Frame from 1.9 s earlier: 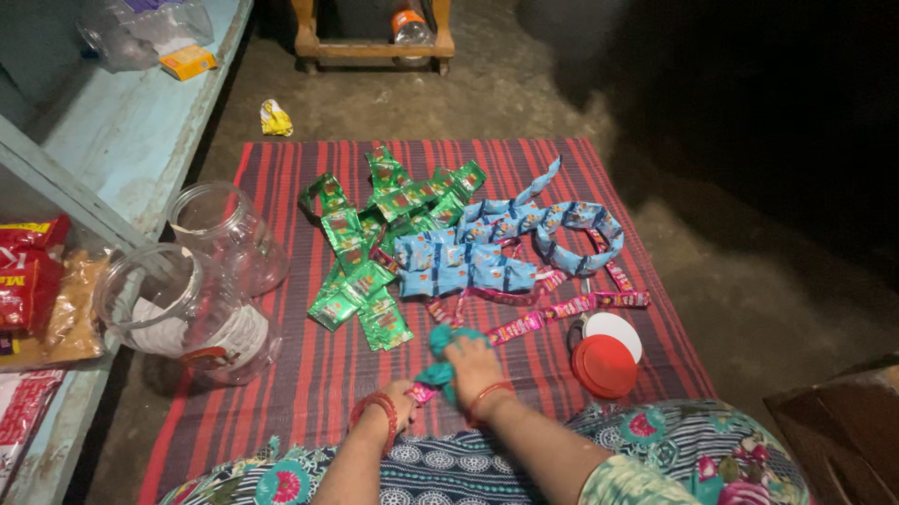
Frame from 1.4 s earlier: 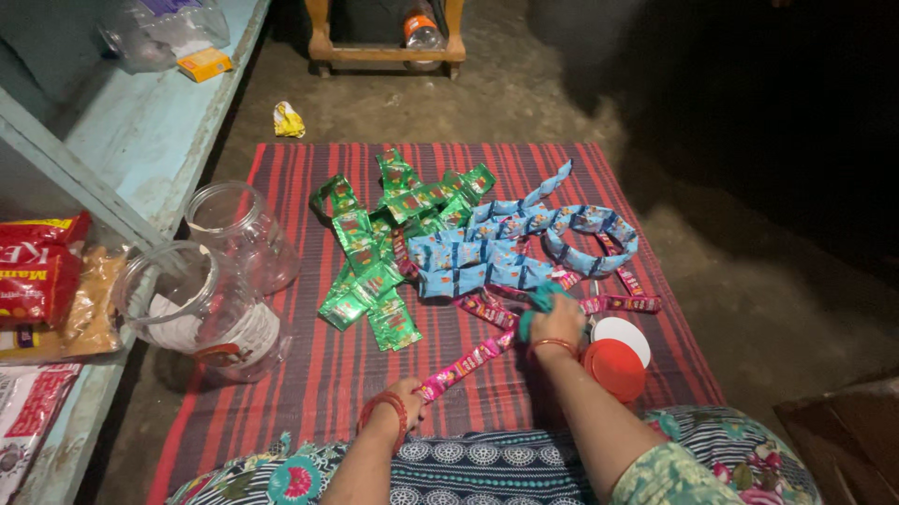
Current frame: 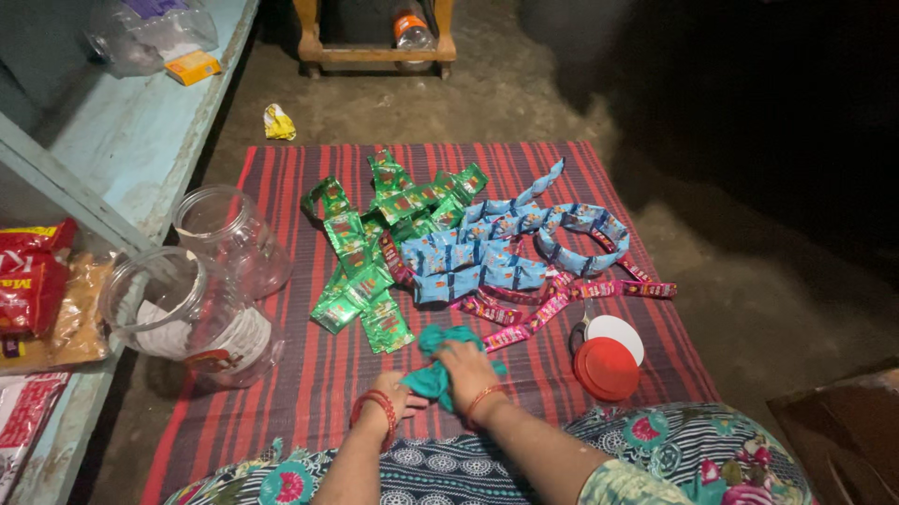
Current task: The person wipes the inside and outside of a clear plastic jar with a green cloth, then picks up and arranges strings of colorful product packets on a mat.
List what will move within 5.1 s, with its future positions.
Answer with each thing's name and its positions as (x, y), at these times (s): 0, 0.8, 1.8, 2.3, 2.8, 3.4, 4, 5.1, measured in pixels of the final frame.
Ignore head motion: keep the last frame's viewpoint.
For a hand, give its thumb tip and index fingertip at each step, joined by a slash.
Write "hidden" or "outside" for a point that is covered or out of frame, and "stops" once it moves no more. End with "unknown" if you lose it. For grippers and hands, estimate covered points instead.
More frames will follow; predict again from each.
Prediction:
teal green cloth: (444, 362) (519, 353) (598, 280) (656, 273) (712, 248) (588, 287) (404, 384) (479, 350)
pink packet strip: (531, 325) (554, 321) (481, 299) (519, 298) (560, 284) (511, 336) (518, 335) (439, 361)
left hand: (407, 383)/(413, 375) (410, 358)/(423, 340) (368, 352)/(357, 338) (378, 366)/(382, 351) (370, 371)/(382, 355) (371, 386)/(378, 375) (366, 391)/(376, 383) (414, 418)/(401, 369)
right hand: (448, 380)/(434, 358) (508, 356)/(514, 311) (619, 249)/(611, 258) (698, 230)/(675, 229) (773, 206)/(748, 196) (583, 269)/(583, 271) (415, 402)/(393, 377) (475, 372)/(463, 342)

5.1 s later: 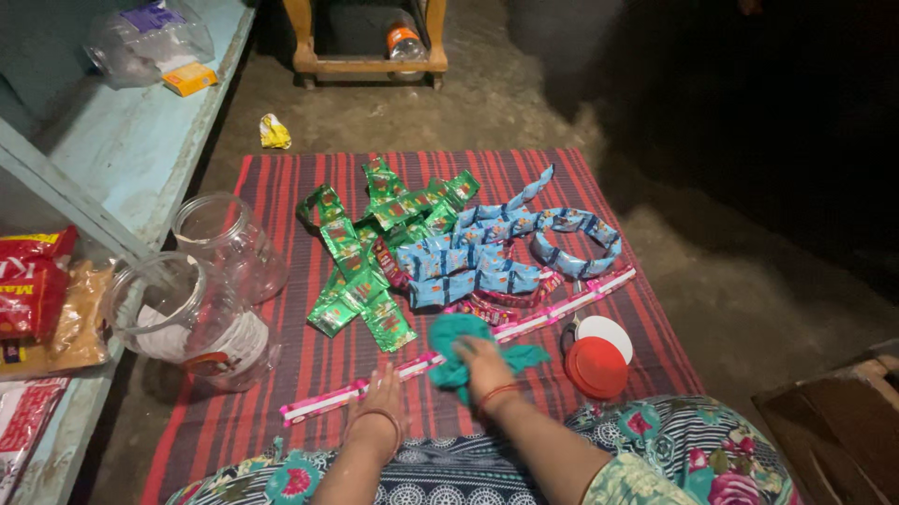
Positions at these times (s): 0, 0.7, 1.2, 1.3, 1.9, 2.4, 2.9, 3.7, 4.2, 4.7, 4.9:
teal green cloth: (472, 351) (464, 359) (463, 362) (462, 360) (486, 343) (519, 328) (565, 334) (571, 317) (558, 338) (488, 354) (518, 336)
pink packet strip: (433, 362) (404, 349) (406, 368) (409, 377) (366, 382) (401, 384) (372, 400) (393, 342) (384, 380) (355, 389) (352, 389)
left hand: (409, 418)/(395, 370) (420, 411)/(409, 363) (399, 375)/(402, 349) (407, 383)/(408, 379) (409, 385)/(417, 363) (383, 389)/(385, 387) (438, 375)/(438, 356) (390, 345)/(389, 335) (375, 377)/(367, 354) (408, 398)/(418, 360) (402, 391)/(415, 360)
right hand: (469, 373)/(457, 343) (451, 382)/(436, 357) (455, 379)/(434, 355) (449, 384)/(424, 354) (465, 368)/(457, 336) (525, 325)/(520, 312) (545, 342)/(541, 304) (546, 320)/(554, 306) (519, 329)/(515, 305) (476, 370)/(464, 347) (518, 358)/(514, 331)

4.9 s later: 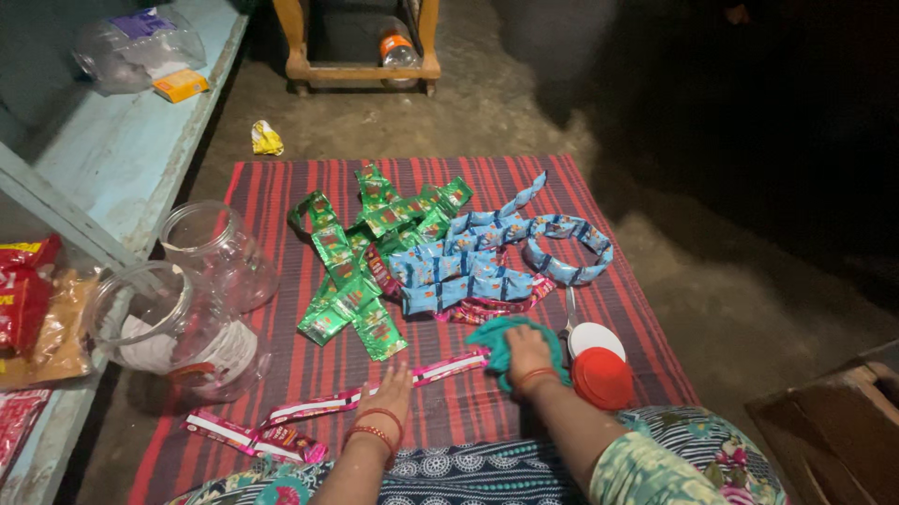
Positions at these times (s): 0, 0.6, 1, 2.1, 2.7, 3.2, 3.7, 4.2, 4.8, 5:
teal green cloth: (511, 345) (536, 351) (492, 334) (641, 277) (637, 265) (641, 271) (615, 272) (615, 272) (536, 308) (534, 323)
pink packet strip: (344, 401) (260, 375) (268, 377) (279, 384) stops
pink packet strip: (485, 309) (485, 309) (479, 314) (628, 225) (588, 186) (581, 205) (569, 195) (581, 196) (607, 177) (597, 210)
light blue packet strips: (473, 258) (473, 258) (473, 258) (470, 265) (441, 225) (448, 216) (453, 215) (463, 205) stops
green packet strips: (367, 252) (367, 252) (367, 252) (367, 252) (343, 238) (362, 227) (377, 219) (385, 209) stops
red jar lid: (601, 377) (633, 381) stops
left hand: (394, 403)/(408, 370) (326, 361)/(327, 361) (355, 371)/(352, 361) (393, 381)/(405, 347) (412, 285)/(441, 256) (416, 297)/(387, 264) (415, 293)/(403, 277) (485, 322)/(480, 290) (475, 266)/(491, 276) (432, 291)/(449, 294)
right hand: (512, 368)/(507, 340) (477, 340)/(501, 319) (487, 332)/(490, 313) (652, 235)/(644, 223) (654, 228)/(649, 219) (661, 235)/(656, 223) (630, 235)/(623, 227) (630, 236)/(622, 227) (528, 279)/(524, 259) (508, 312)/(502, 281)

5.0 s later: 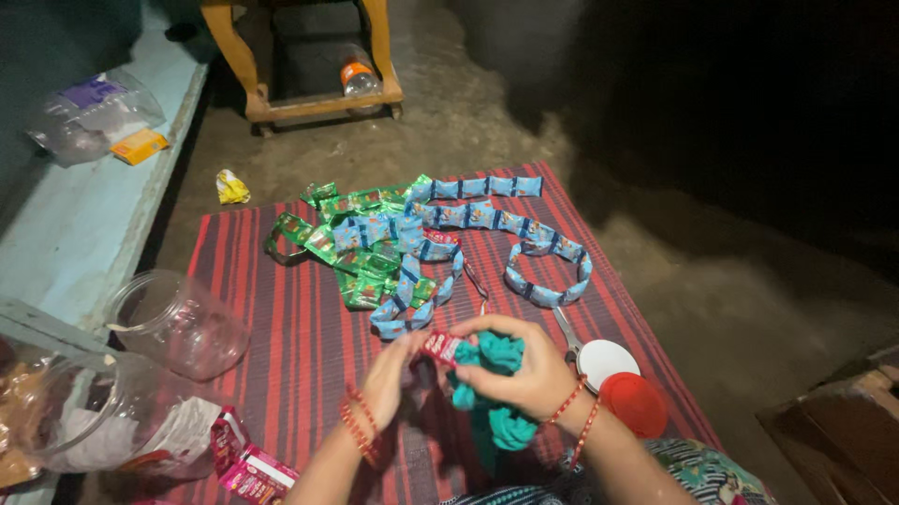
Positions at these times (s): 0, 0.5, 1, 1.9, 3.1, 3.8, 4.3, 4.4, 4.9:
teal green cloth: (494, 382) (482, 376) (451, 394) (622, 307) (478, 393) (447, 379) (406, 395) (403, 418) (443, 366)
pink packet strip: (447, 344) (434, 374) (408, 358) (398, 356) (399, 431) (404, 420) (397, 424) (351, 463) (419, 417)
left hand: (400, 340)/(421, 338) (444, 411)/(433, 373) outside/(53, 474) (262, 389)/(245, 370) (361, 462)/(358, 442) (417, 485)/(393, 425) (418, 484)/(395, 428) (418, 483)/(395, 433) (422, 458)/(423, 413)
right hand: (464, 373)/(456, 335) (457, 372)/(462, 318) (448, 380)/(439, 362) (533, 273)/(553, 245) (481, 396)/(488, 368) (461, 397)/(444, 373) (417, 399)/(404, 384) (412, 427)/(390, 404) (452, 370)/(444, 352)

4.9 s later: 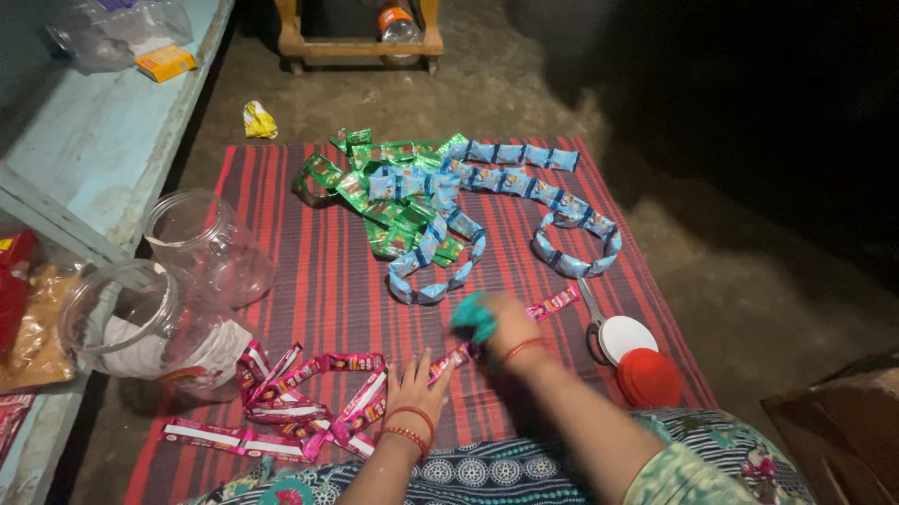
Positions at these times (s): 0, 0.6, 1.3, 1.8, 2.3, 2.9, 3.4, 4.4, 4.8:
teal green cloth: (473, 320) (523, 308) (502, 317) (453, 340) (485, 310) (505, 331) (427, 356) (511, 309) (420, 373)
pink packet strip: (442, 366) (453, 380) (454, 364) (436, 377) (452, 372) (453, 366) (488, 333) (467, 356) (493, 341)
left hand: (443, 404)/(447, 363) (429, 399)/(417, 383) (424, 381)/(417, 386) (427, 381)/(417, 385) (433, 384)/(422, 391) (415, 382)/(407, 384) (409, 377)/(410, 383) (414, 380)/(411, 385) (428, 382)/(425, 382)
right hand: (482, 325)/(476, 306) (531, 319)/(534, 294) (510, 327)/(509, 314) (458, 359)/(451, 342) (481, 308)/(488, 305) (513, 332)/(517, 317) (436, 378)/(435, 357) (522, 320)/(525, 305) (432, 393)/(422, 356)

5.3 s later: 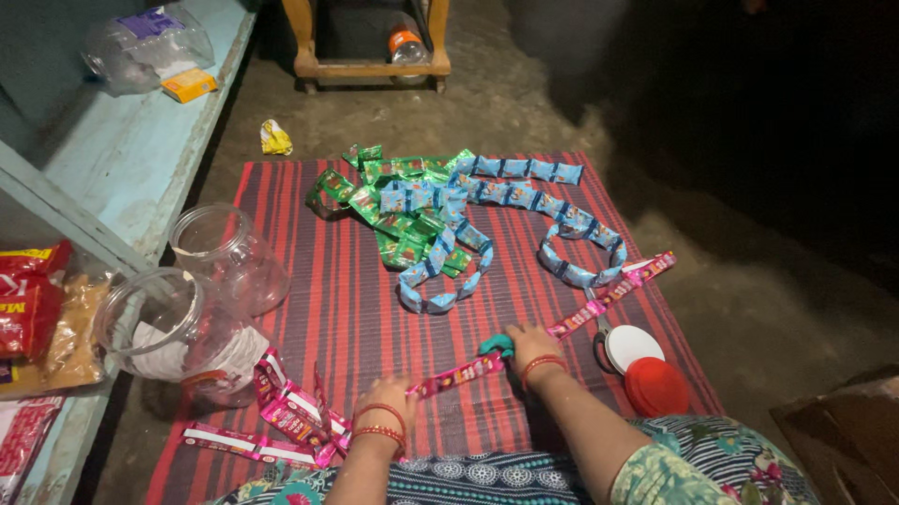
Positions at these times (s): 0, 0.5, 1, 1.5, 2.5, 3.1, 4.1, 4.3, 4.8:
teal green cloth: (497, 345) (461, 330) (497, 336) (440, 420) (457, 365) (549, 311) (440, 341) (433, 362) (514, 325)
pink packet strip: (471, 372) (446, 371) (462, 365) (497, 342) (515, 321) (508, 341) (521, 329) (522, 328) (538, 298)
left hand: (416, 393)/(409, 384) (416, 391)/(412, 393) (418, 394)/(413, 404) (418, 391)/(419, 384) (417, 395)/(408, 397) (425, 387)/(416, 397) (408, 372)/(400, 367) (396, 373)/(394, 358) (390, 373)/(391, 364)
right hand: (511, 355)/(509, 336) (464, 337)/(459, 329) (493, 351)/(489, 327) (432, 402)/(427, 371) (429, 396)/(414, 358) (557, 316)/(547, 304) (447, 346)/(450, 325) (407, 400)/(394, 367) (507, 331)/(501, 306)

